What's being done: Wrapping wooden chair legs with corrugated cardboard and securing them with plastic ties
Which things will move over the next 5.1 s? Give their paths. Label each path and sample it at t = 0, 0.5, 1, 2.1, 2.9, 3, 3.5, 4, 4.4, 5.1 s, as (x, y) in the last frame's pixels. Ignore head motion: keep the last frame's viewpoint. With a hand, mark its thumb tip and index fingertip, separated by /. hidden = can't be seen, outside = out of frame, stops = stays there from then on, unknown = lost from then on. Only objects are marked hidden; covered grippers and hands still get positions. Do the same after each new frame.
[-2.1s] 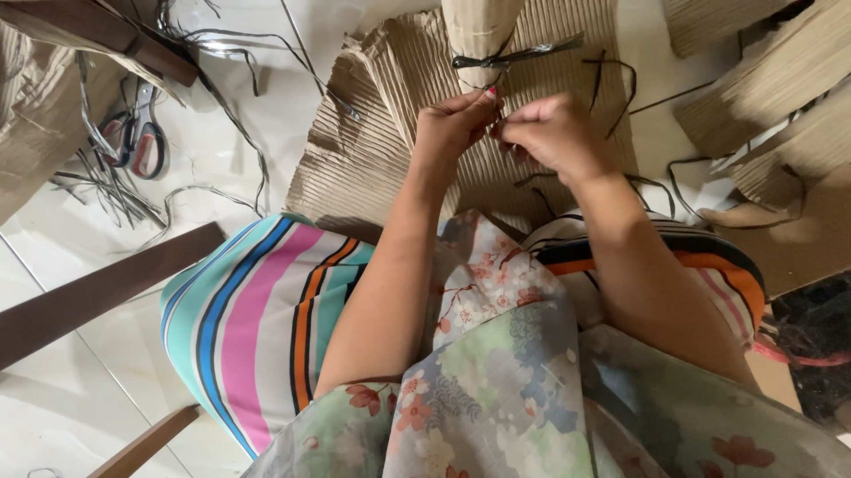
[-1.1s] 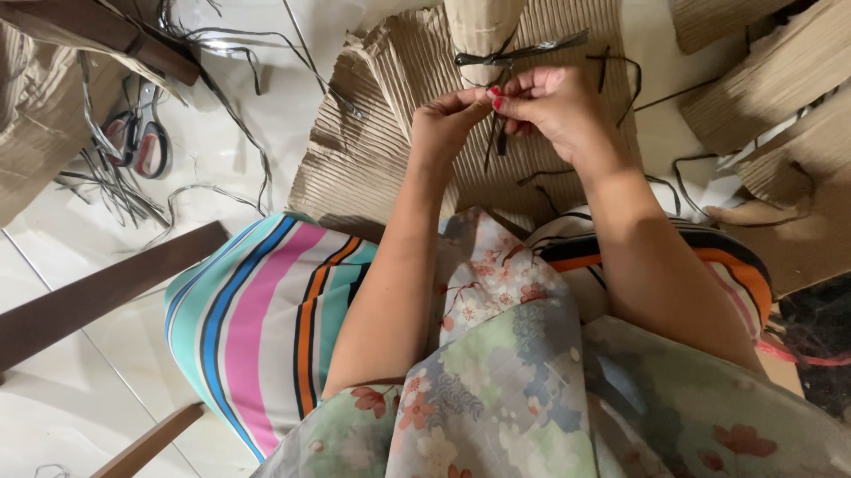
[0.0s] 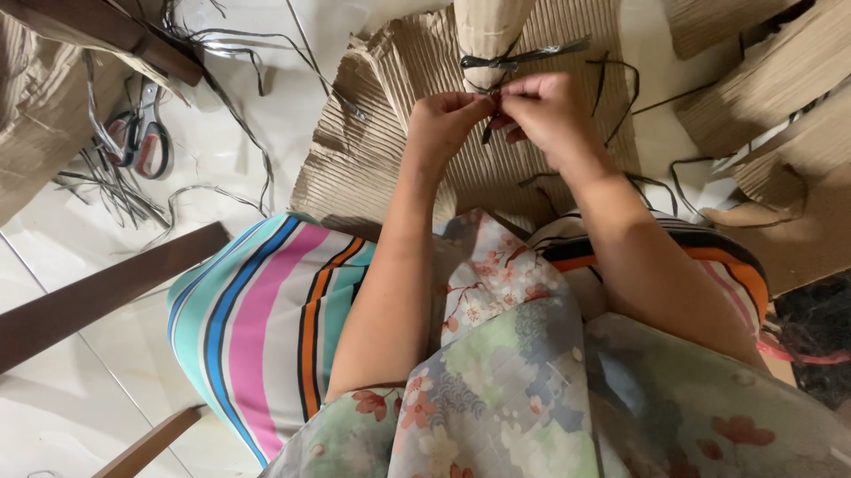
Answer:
round wooden chair: (489, 20) (489, 20) (489, 20) (489, 20) (489, 20) (489, 20) (489, 20) outside outside outside
black plastic tie: (491, 109) (492, 108) (494, 105) (505, 88) (494, 88) (492, 88) (478, 115) stops
left hand: (491, 102)/(489, 114) (490, 105)/(488, 111) (491, 104)/(492, 113) (496, 95)/(504, 86) (462, 105)/(470, 106) (460, 106)/(468, 105) (424, 158)/(442, 144) (377, 133)/(193, 5) (352, 159)/(254, 41) (308, 186)/(222, 65)
right hand: (502, 102)/(497, 97) (499, 101)/(502, 93) (507, 103)/(517, 86) (520, 107)/(525, 75) (529, 77)/(541, 55) (533, 74)/(543, 55) (577, 38)/outside outside outside (512, 53)/(545, 115)

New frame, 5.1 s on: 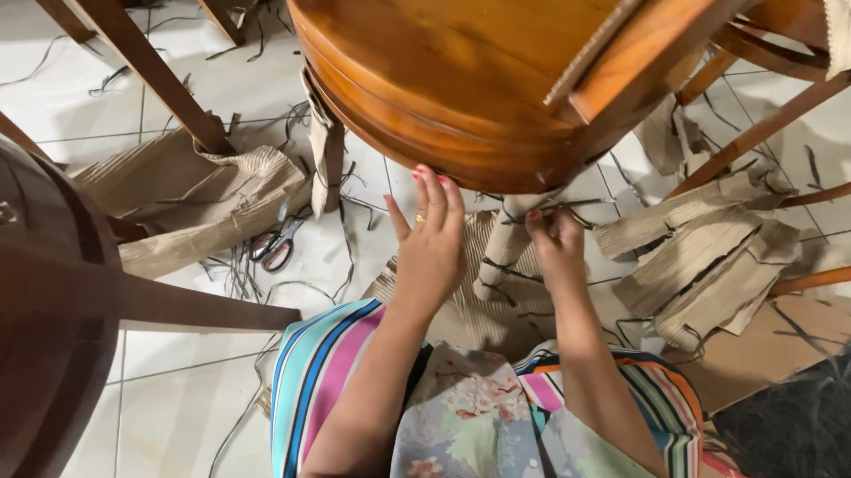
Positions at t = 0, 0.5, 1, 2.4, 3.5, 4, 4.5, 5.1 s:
round wooden chair: (472, 60) (456, 55) (436, 59) (434, 73) (527, 70) (527, 55) (518, 81) (494, 88)
left hand: (445, 241)/(451, 180) (367, 233)/(326, 160) (411, 238)/(398, 206) (462, 242)/(435, 220) (418, 206)/(418, 176) (402, 180)/(389, 154) (389, 179)/(369, 155) (492, 245)/(476, 223)
right hand: (535, 209)/(549, 237) (441, 230)/(451, 233) (397, 245)/(395, 226) (556, 153)/(563, 160) (559, 197)/(591, 207) (546, 212)/(583, 214) (539, 214)/(566, 213) (509, 252)/(530, 241)

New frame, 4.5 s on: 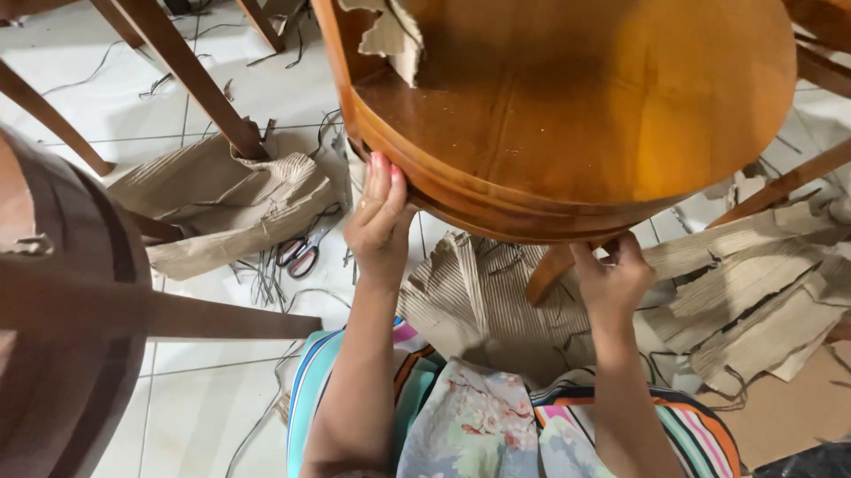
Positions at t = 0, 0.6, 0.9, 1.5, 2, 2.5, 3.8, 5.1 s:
round wooden chair: (565, 100) (546, 103) (526, 99) (528, 104) (492, 122) stops
bunch of black plastic ties: hidden hidden hidden hidden hidden (766, 473) (659, 336) (606, 331)
left hand: (421, 197)/(403, 171) (525, 267)/(509, 243) (481, 254)/(469, 225) (487, 263)/(459, 227) (613, 367)/(647, 323) outside (721, 398)/(733, 345) (654, 388)/(719, 387)
right hand: (577, 236)/(606, 237) (540, 270)/(563, 259) (515, 270)/(543, 260) (506, 278)/(535, 263) (645, 380)/(643, 365) (784, 477)/(784, 462) (717, 381)/(709, 360) (713, 383)/(730, 373)

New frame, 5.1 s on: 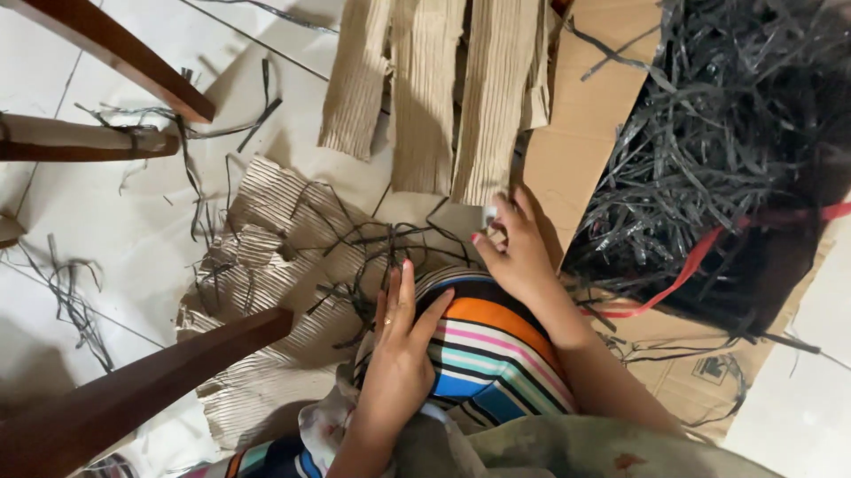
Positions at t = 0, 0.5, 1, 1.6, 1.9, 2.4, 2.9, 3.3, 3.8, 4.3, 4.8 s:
corrugated cardboard strip: (495, 106) (414, 219) outside outside outside outside outside outside stops
black plastic tie: (491, 219) (467, 286) (233, 449) hidden hidden hidden (211, 366) (161, 389) (254, 401) (248, 372) (183, 320)
left hand: (405, 351)/(450, 291) (358, 335)/(342, 303) outside outside outside outside outside/(121, 471) outside/(190, 422) (243, 443)/(258, 439) (195, 462)/(198, 435) (130, 438)/(135, 425)
right hand: (478, 237)/(493, 196) (438, 343)/(421, 309) outside (230, 412)/(204, 418) (230, 449)/(186, 388) (209, 392)/(199, 366) (198, 371)/(193, 339) (196, 412)/(149, 374) (279, 436)/(293, 375) (314, 301)/(317, 293) (204, 291)/(218, 306)

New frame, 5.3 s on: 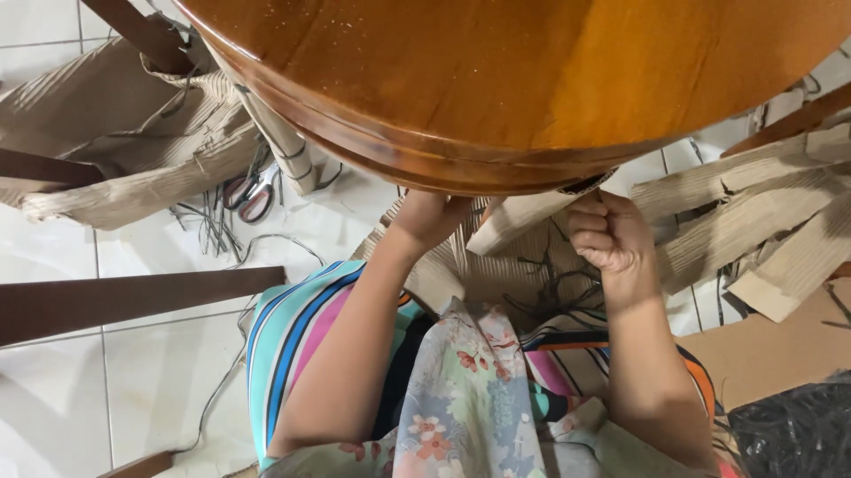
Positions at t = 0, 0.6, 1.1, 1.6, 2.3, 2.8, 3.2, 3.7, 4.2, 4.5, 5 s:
black plastic tie: (592, 195) (604, 191) (509, 228) (556, 228) (541, 234) (555, 216) (538, 220) (547, 221) (525, 221) (528, 214) (532, 204)
left hand: (480, 187)/(475, 174) (453, 191)/(451, 200) (501, 251)/(510, 244) (541, 236)/(566, 221) (538, 232)/(548, 222) (540, 217)/(553, 199) (526, 247)/(529, 228) (529, 241)/(524, 236) (504, 213)/(510, 214) (501, 188)/(515, 209) (520, 219)/(506, 201)
right hand: (594, 187)/(607, 204) (611, 172)/(599, 192) (558, 222)/(559, 219) (574, 240)/(554, 251) (569, 228)/(553, 243) (574, 213)/(553, 219) (570, 222)/(556, 230) (576, 224)/(575, 229) (542, 255)/(536, 268) (577, 249)/(565, 259) (545, 201)/(561, 214)

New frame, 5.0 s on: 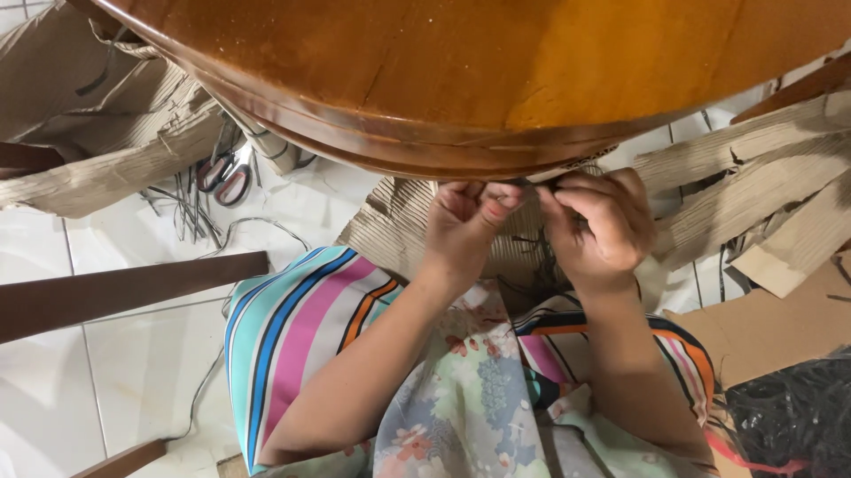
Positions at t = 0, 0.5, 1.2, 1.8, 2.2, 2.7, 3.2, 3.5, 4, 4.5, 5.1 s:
black plastic tie: (524, 185) (545, 193) (539, 191) (529, 187) (523, 185) (525, 188) (528, 192) (525, 195) (538, 187) (522, 186) (522, 186)
left hand: (510, 201)/(496, 181) (544, 193)/(556, 192) (525, 199)/(532, 205) (519, 208)/(511, 184) (521, 205)/(505, 195) (516, 196)/(466, 181) (519, 200)/(518, 203) (513, 207)/(484, 185) (502, 184)/(471, 182) (508, 313)/(521, 289) (458, 230)/(446, 205)
right hand: (537, 182)/(555, 196) (551, 187)/(565, 200) (545, 198)/(548, 210) (553, 192)/(535, 189) (543, 188)/(528, 196) (541, 185)/(528, 195) (540, 197)/(539, 200) (534, 198)/(531, 200) (566, 192)/(584, 187) (548, 243)/(553, 254) (607, 168)/(606, 169)

